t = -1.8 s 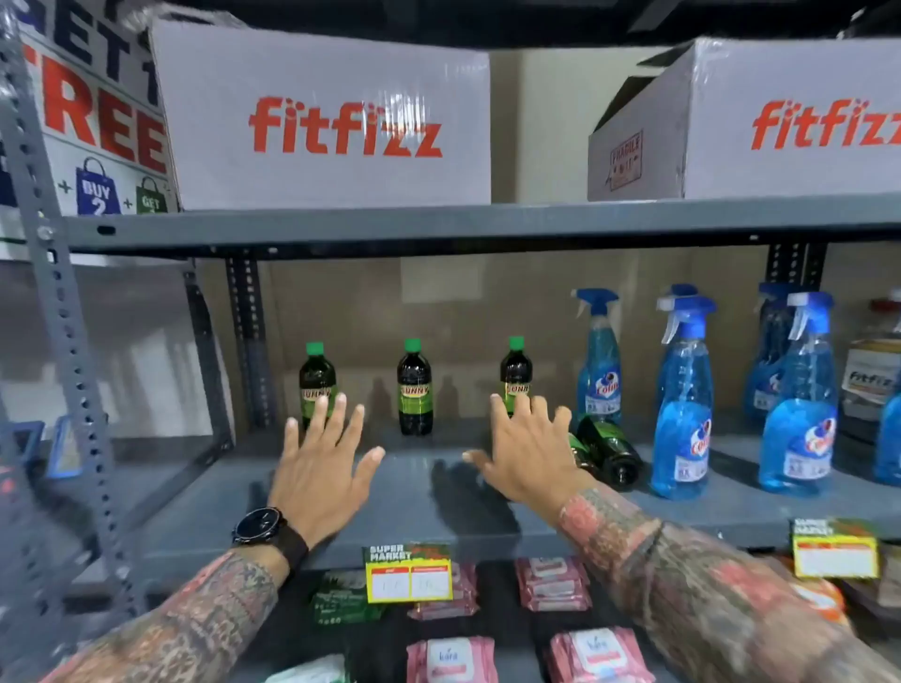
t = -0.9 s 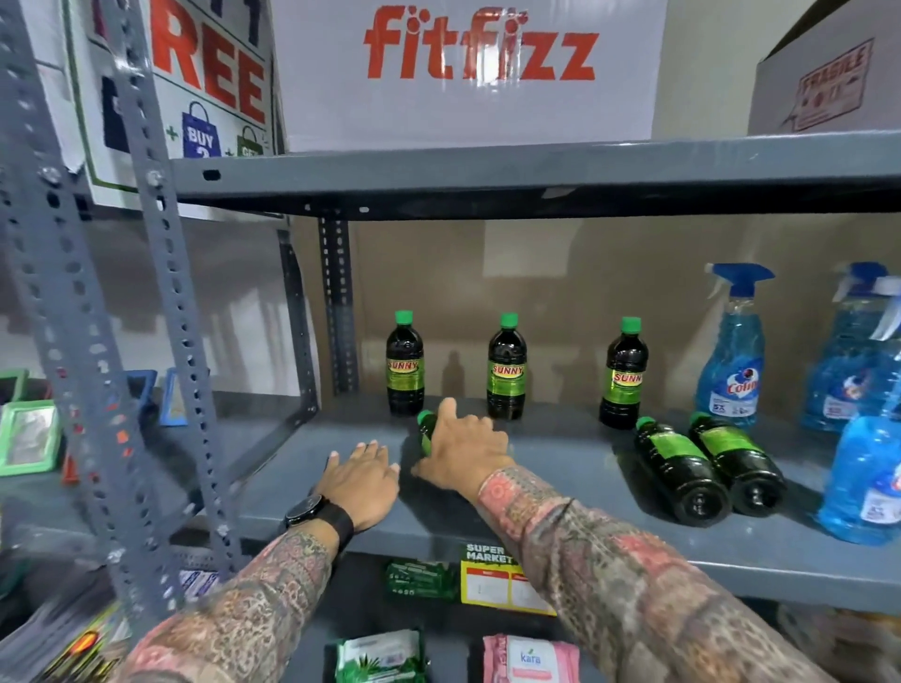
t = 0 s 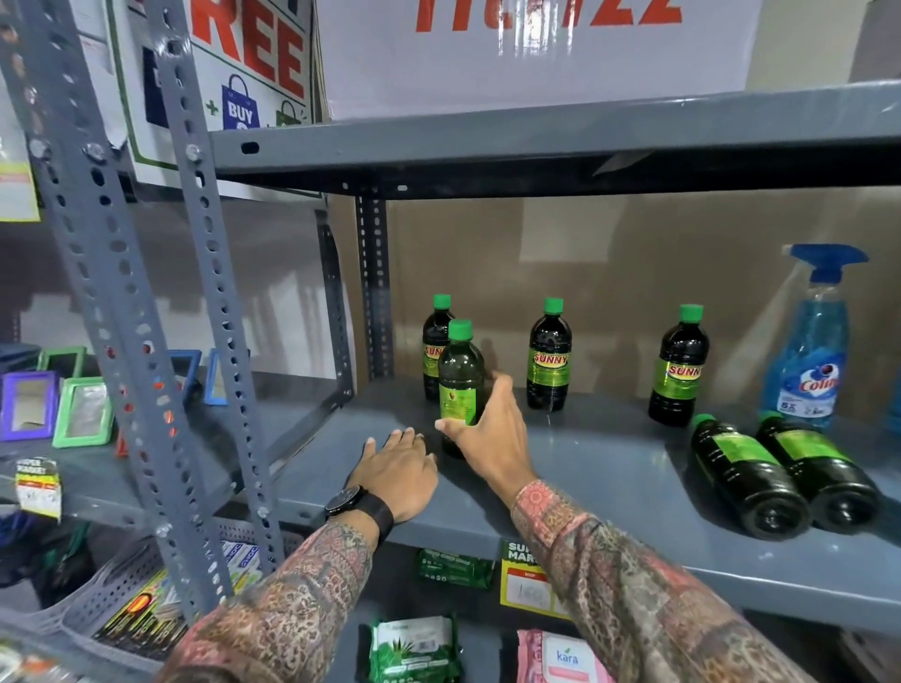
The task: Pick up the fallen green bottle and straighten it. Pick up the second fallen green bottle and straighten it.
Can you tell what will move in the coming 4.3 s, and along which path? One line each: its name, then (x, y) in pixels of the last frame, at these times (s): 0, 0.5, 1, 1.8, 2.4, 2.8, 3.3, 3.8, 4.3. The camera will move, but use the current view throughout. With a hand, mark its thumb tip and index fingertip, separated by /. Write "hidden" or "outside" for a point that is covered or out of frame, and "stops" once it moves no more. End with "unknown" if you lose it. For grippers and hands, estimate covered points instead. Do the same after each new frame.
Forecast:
dark green Sunny bottle: (748, 475) (748, 475) (748, 475) (656, 450) (590, 432) (584, 392) (581, 390) stops
left hand: (427, 455)/(417, 435) (427, 455)/(418, 432) (429, 454)/(417, 432) (534, 473)/(516, 449) stops
right hand: (438, 422)/(481, 381) (440, 424)/(473, 388) (436, 423)/(473, 397) (675, 442)/(711, 418) (570, 427)/(604, 403) (573, 403)/(612, 352) (563, 422)/(606, 379) (555, 421)/(607, 385) (558, 424)/(595, 401)

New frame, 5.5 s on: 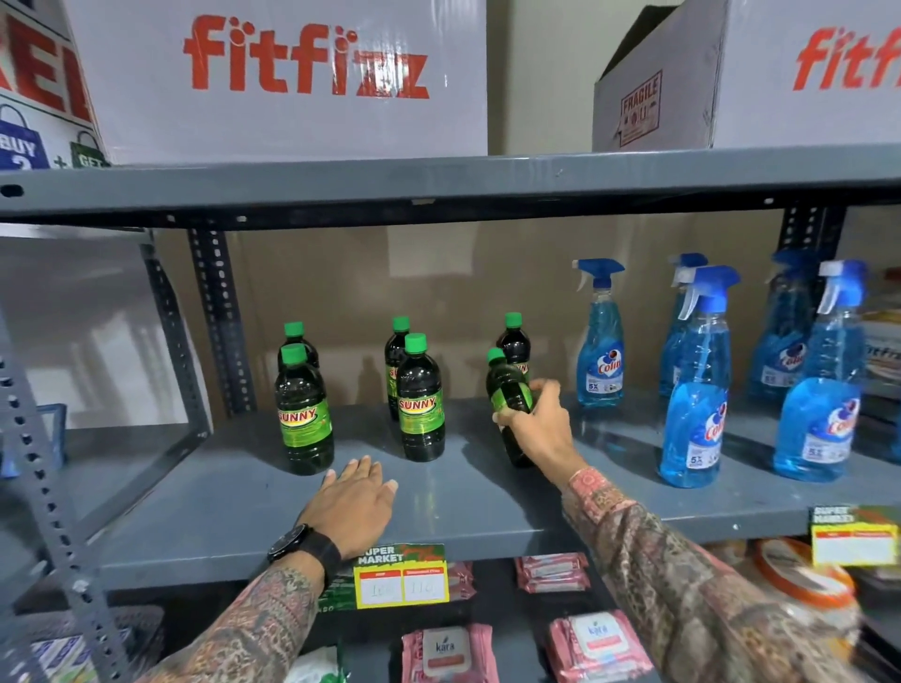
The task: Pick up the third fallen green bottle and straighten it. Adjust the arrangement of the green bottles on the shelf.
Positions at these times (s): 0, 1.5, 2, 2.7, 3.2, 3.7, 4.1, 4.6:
dark green Sunny bottle: (303, 413) (303, 413) (303, 413) (303, 413) (302, 410) (295, 428) stops
dark green Sunny bottle: (512, 408) (498, 393) stops
left hand: (389, 479)/(373, 457) (385, 478)/(369, 455) (389, 479)/(374, 456) (277, 438)/(265, 414) (290, 450)/(292, 415) (283, 473)/(283, 431) (324, 477)/(326, 447) (421, 427)/(412, 390)
right hand: (495, 419)/(527, 392) (484, 426)/(513, 389) (492, 429)/(515, 390) (326, 464)/(345, 411) (297, 463)/(322, 418) (293, 488)/(322, 421) (412, 459)/(434, 420) (417, 448)/(437, 403)

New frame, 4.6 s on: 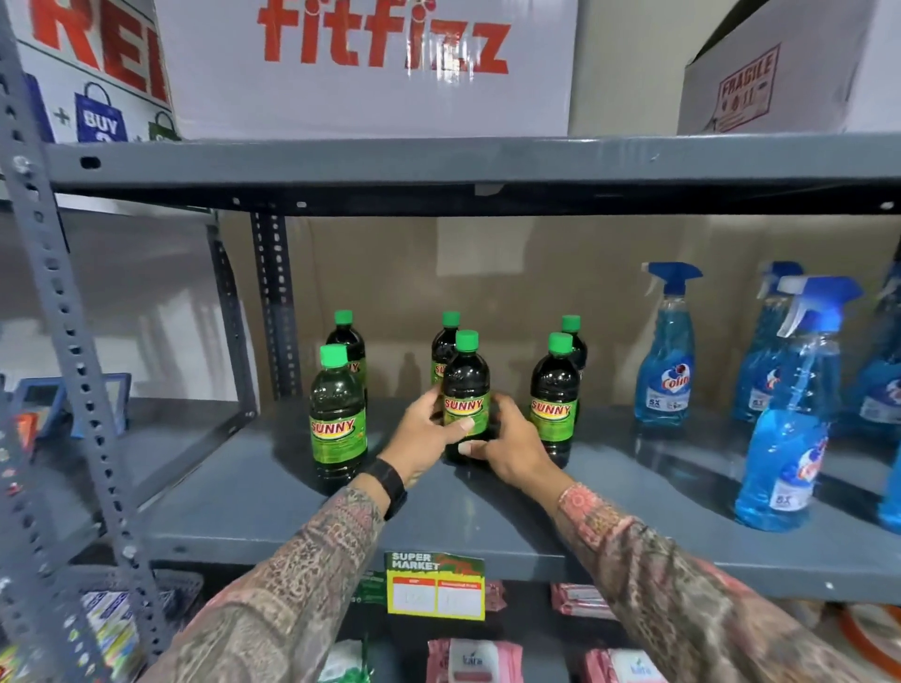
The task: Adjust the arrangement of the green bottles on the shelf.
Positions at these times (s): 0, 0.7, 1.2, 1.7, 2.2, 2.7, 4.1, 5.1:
dark green Sunny bottle: (338, 421) (338, 421) (338, 421) (338, 421) (338, 421) (338, 421) (301, 422) (304, 421)
dark green Sunny bottle: (466, 397) (464, 419) (464, 420) (464, 420) (464, 420) (464, 420) (464, 420) (455, 420)
dark green Sunny bottle: (555, 400) (555, 400) (555, 400) (558, 402) (564, 425) stops
left hand: (467, 430)/(460, 390) (465, 455)/(462, 418) (532, 459)/(529, 431) (562, 432)/(565, 397) (564, 456)/(558, 413) (418, 461)/(424, 430) (264, 415)/(292, 416) (434, 436)/(442, 402)
right hand: (460, 451)/(484, 406) (462, 475)/(483, 421) (566, 467)/(591, 428) (557, 455)/(565, 410) (565, 477)/(576, 428) (511, 485)/(513, 474) (305, 436)/(308, 404) (459, 440)/(472, 412)

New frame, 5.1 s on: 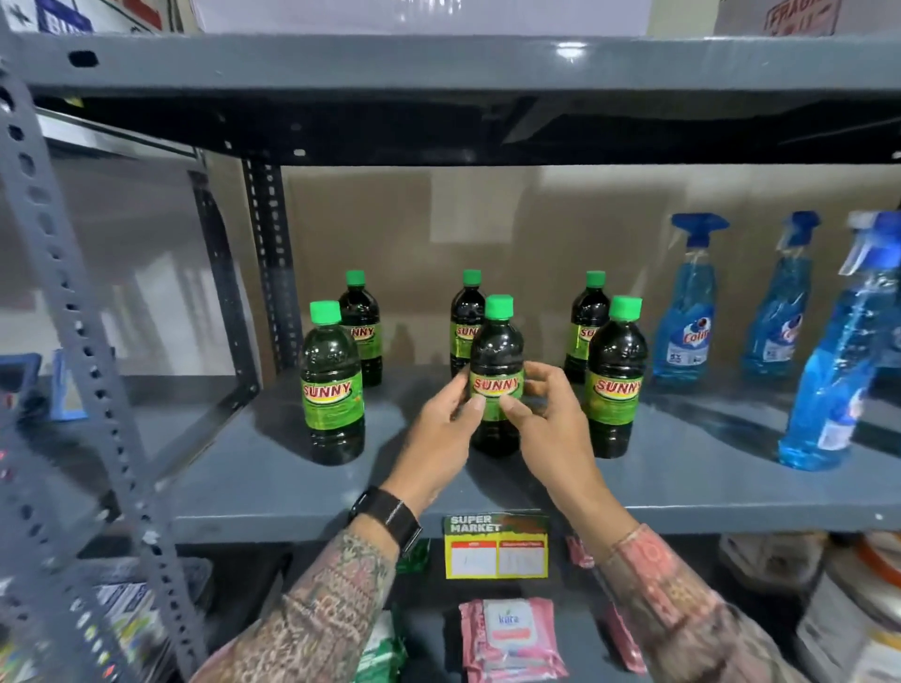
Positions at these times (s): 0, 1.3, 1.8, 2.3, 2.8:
dark green Sunny bottle: (615, 379) (615, 379) (632, 377) (658, 377) (649, 378)
left hand: (480, 395)/(483, 359) (561, 404)/(573, 382) (615, 392)/(627, 375) (632, 361)/(684, 376) (655, 404)/(653, 363)
right hand: (506, 398)/(517, 368) (640, 401)/(649, 377) (651, 394)/(652, 363) (690, 371)/(660, 352) (672, 377)/(659, 351)

